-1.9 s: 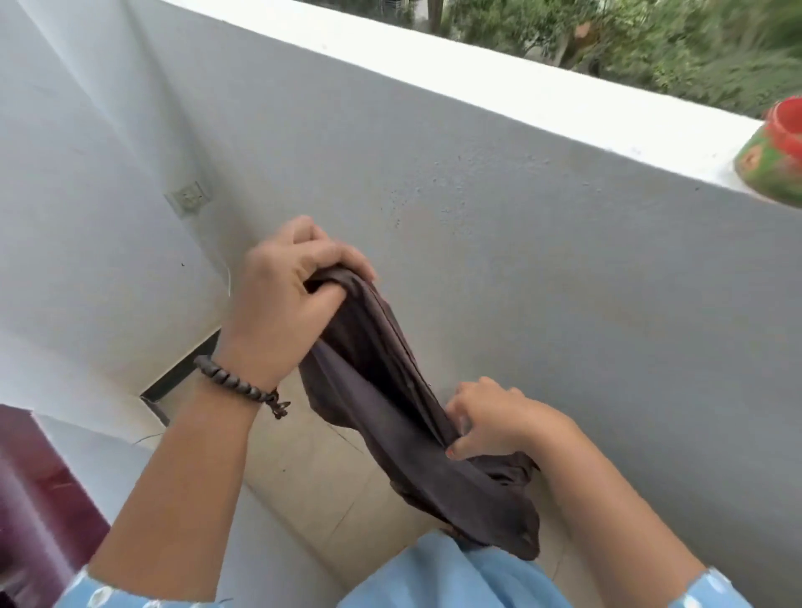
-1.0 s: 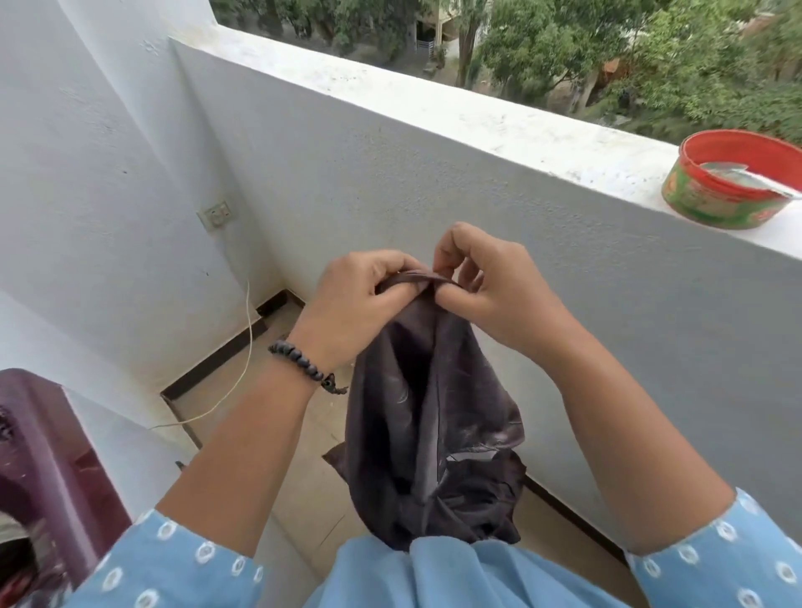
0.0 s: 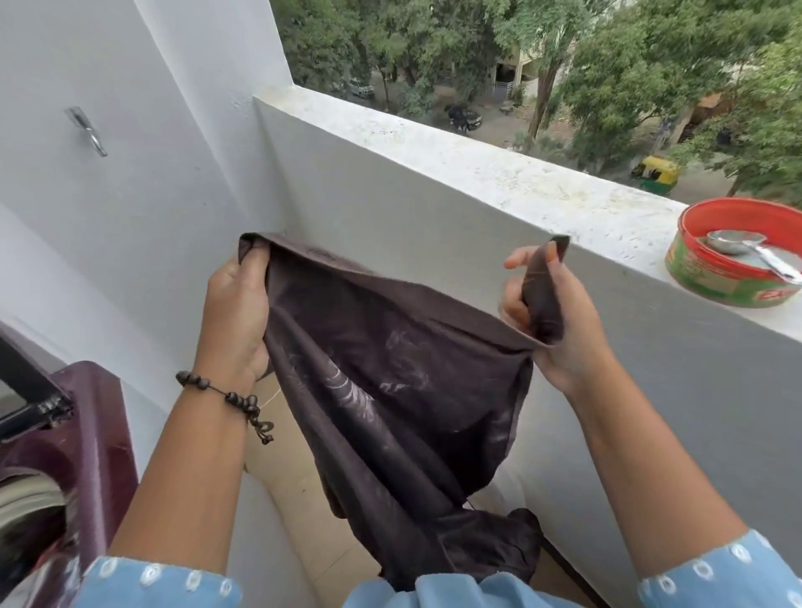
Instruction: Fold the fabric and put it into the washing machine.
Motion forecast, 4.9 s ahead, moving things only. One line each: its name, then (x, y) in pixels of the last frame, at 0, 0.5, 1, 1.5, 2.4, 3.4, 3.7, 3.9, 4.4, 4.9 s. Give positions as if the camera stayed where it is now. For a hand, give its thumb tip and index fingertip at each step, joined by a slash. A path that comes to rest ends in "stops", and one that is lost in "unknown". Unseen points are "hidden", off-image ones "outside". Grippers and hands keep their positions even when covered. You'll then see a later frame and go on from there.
dark brown fabric: (401, 395) (421, 385) (448, 428) (480, 368) (429, 393) (432, 388) (463, 347) (463, 326) (444, 374) (433, 357)
left hand: (264, 236)/(288, 248) (334, 255)/(345, 259) (421, 253)/(422, 248) (468, 363)/(471, 337) (428, 223)/(419, 227) (423, 247)/(429, 242) (418, 340)/(412, 315) (377, 327)/(378, 319) (467, 324)/(457, 254) (380, 261)/(335, 234)
right hand: (534, 241)/(506, 272) (513, 253)/(529, 268) (421, 320)/(410, 289) (497, 206)/(471, 216) (416, 294)/(412, 276) (404, 307)/(398, 290) (461, 236)/(462, 231) (477, 214)/(483, 211) (401, 260)/(413, 181) (422, 332)/(414, 322)

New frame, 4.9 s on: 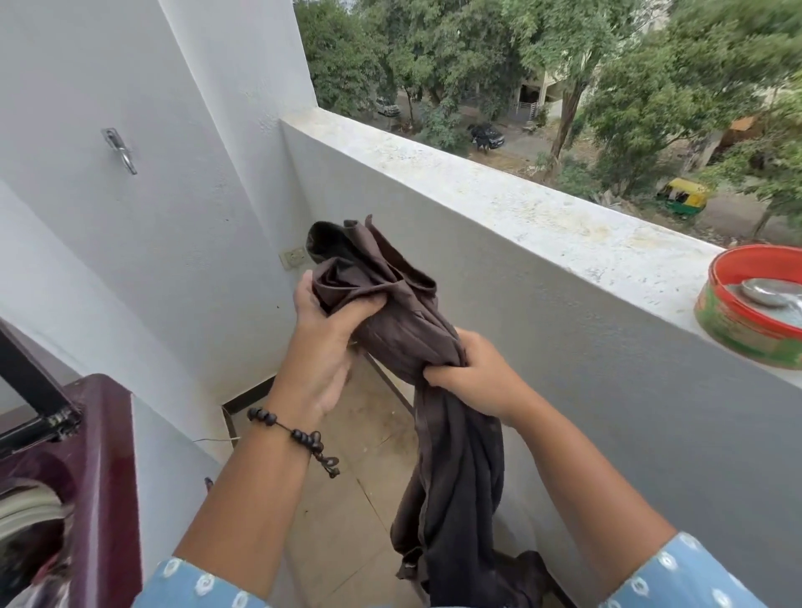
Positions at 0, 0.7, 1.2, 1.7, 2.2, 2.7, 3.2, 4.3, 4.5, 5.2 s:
dark brown fabric: (439, 401) (423, 440) (441, 361) (386, 335) (416, 346) (429, 365) (418, 390) (358, 422) (347, 408) (330, 371)
left hand: (387, 299)/(343, 266) (407, 383)/(403, 294) (333, 287)/(324, 237) (293, 237)/(301, 229) (343, 277)/(335, 257) (388, 313)/(380, 308) (362, 364)/(316, 283) (323, 360)/(325, 258) (311, 335)/(290, 250) (265, 315)/(294, 305)
right hand: (428, 373)/(420, 361) (415, 393)/(405, 342) (465, 325)/(457, 318) (381, 358)/(392, 289) (425, 349)/(430, 305) (420, 367)/(425, 299) (407, 393)/(401, 328) (328, 393)/(355, 310) (338, 426)/(372, 334) (367, 308)/(384, 286)

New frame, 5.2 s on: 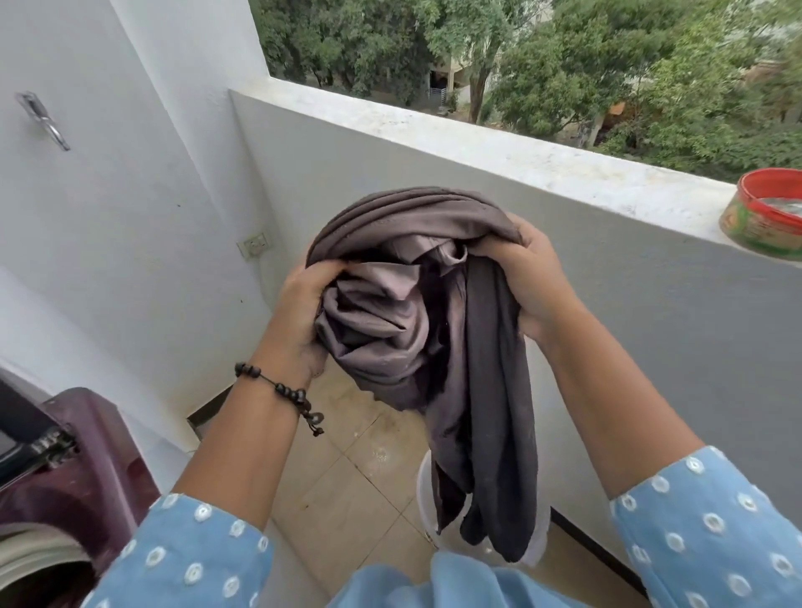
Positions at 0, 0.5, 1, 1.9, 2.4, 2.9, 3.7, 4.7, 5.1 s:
dark brown fabric: (426, 320) (366, 326) (388, 238) (480, 288) (502, 272) (463, 222) (516, 300) (464, 252) (456, 261)
left hand: (357, 268)/(377, 258) (293, 239)/(317, 241) (324, 203)/(349, 201) (483, 257)/outside (464, 183)/(406, 32) (353, 84)/(275, 58) (522, 260)/(439, 65) (412, 186)/(339, 87) (428, 212)/(353, 106)
right hand: (464, 249)/(462, 231) (394, 406)/(400, 340) (438, 209)/(409, 197) (447, 233)/(381, 169) (500, 194)/(464, 65) (521, 206)/(467, 145) (490, 237)/(431, 133) (494, 251)/(461, 185) (502, 231)/(477, 188)

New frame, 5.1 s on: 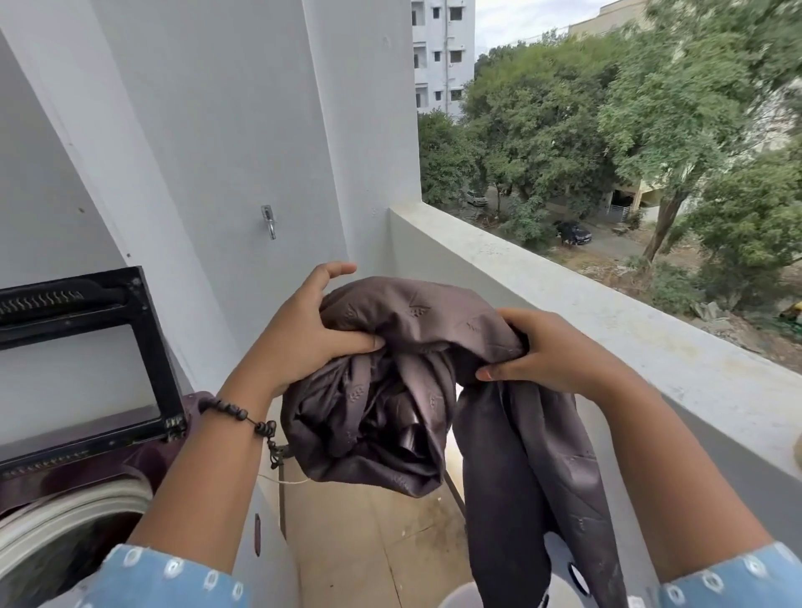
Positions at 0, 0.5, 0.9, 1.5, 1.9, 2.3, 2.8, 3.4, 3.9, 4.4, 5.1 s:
dark brown fabric: (420, 389) (415, 355) (405, 331) (430, 390) (438, 412) (423, 395) (429, 411) (409, 453) (296, 442) (47, 464) outside
left hand: (388, 346)/(364, 266) (362, 275)/(332, 255) (345, 275)/(338, 267) (422, 432)/(393, 278) (412, 342)/(391, 302) (366, 323)/(342, 301) (380, 368)/(343, 334) (375, 408)/(354, 359) (261, 409)/(230, 374) (56, 443)/(33, 413) outside
right hand: (480, 375)/(470, 333) (466, 333)/(468, 275) (440, 372)/(463, 315) (459, 355)/(450, 309) (448, 375)/(446, 308) (458, 408)/(458, 324) (445, 401)/(445, 347) (407, 418)/(403, 338) (357, 421)/(360, 375) (169, 419)/(175, 411) (21, 469)/(25, 465)

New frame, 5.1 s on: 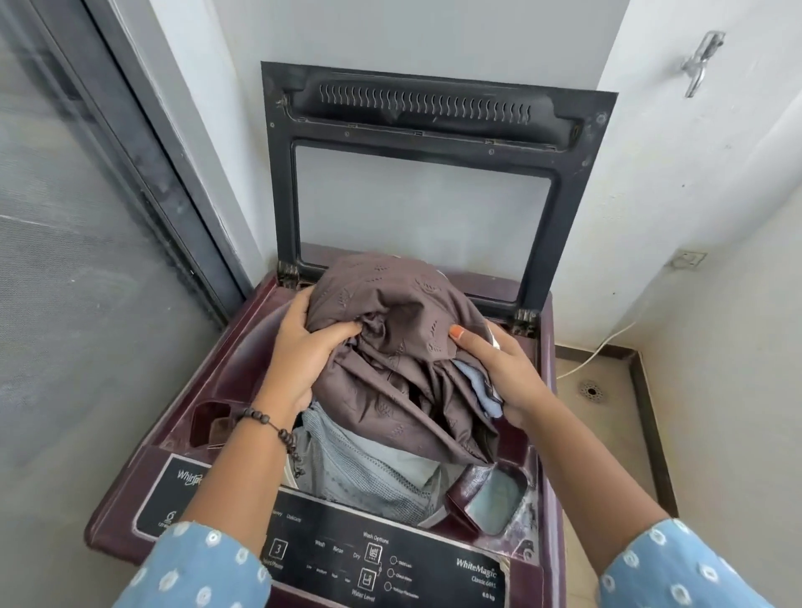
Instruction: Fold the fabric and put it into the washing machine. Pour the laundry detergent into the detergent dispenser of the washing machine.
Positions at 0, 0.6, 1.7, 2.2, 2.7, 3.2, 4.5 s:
dark brown fabric: (395, 355) (387, 428) (394, 422) (416, 433) stops
left hand: (363, 325)/(341, 286) (395, 378)/(369, 350) (419, 410)/(411, 380) (415, 386)/(397, 333) (471, 377)/(447, 304) (680, 427)/(660, 317) outside
right hand: (453, 330)/(445, 320) (414, 387)/(428, 358) (433, 408)/(437, 381) (431, 389)/(441, 335) (468, 387)/(491, 310) (668, 432)/(720, 335) unknown

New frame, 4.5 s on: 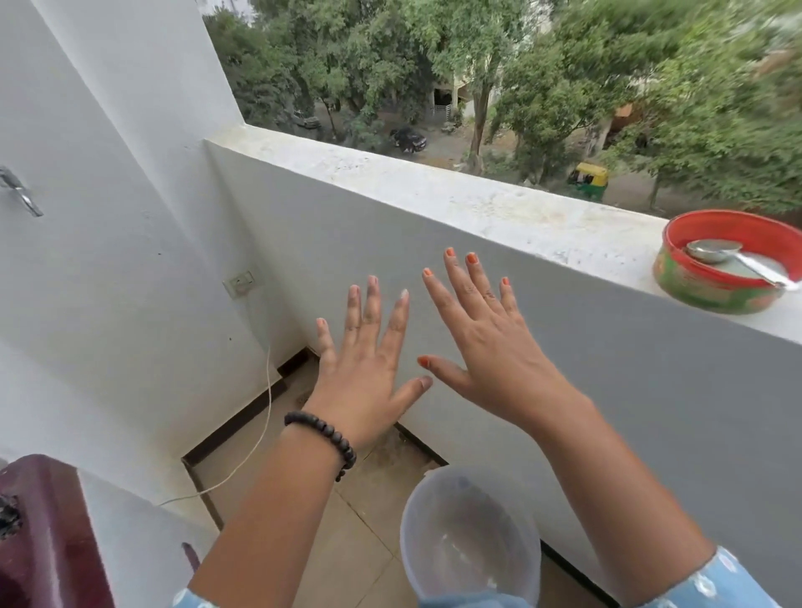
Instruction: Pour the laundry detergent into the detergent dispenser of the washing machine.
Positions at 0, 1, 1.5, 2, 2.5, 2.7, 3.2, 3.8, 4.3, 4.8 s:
red and green detergent tub: (729, 261) (729, 261) (720, 255) (544, 257) (325, 337) (226, 386) outside outside outside outside
metal measuring spoon: (737, 258) (737, 258) (720, 261) (551, 260) (339, 338) (238, 382) outside outside outside outside
left hand: (430, 369)/(400, 287) (735, 307)/(703, 196) (712, 303)/(677, 208) (508, 258)/(476, 231) (307, 356)/(315, 354) (204, 421)/(217, 404) outside outside outside outside
right hand: (416, 351)/(427, 262) (739, 263)/(772, 217) (701, 286)/(764, 233) (551, 290)/(577, 230) (343, 376)/(351, 318) (278, 399)/(268, 363) (70, 559)/(43, 578) outside outside outside

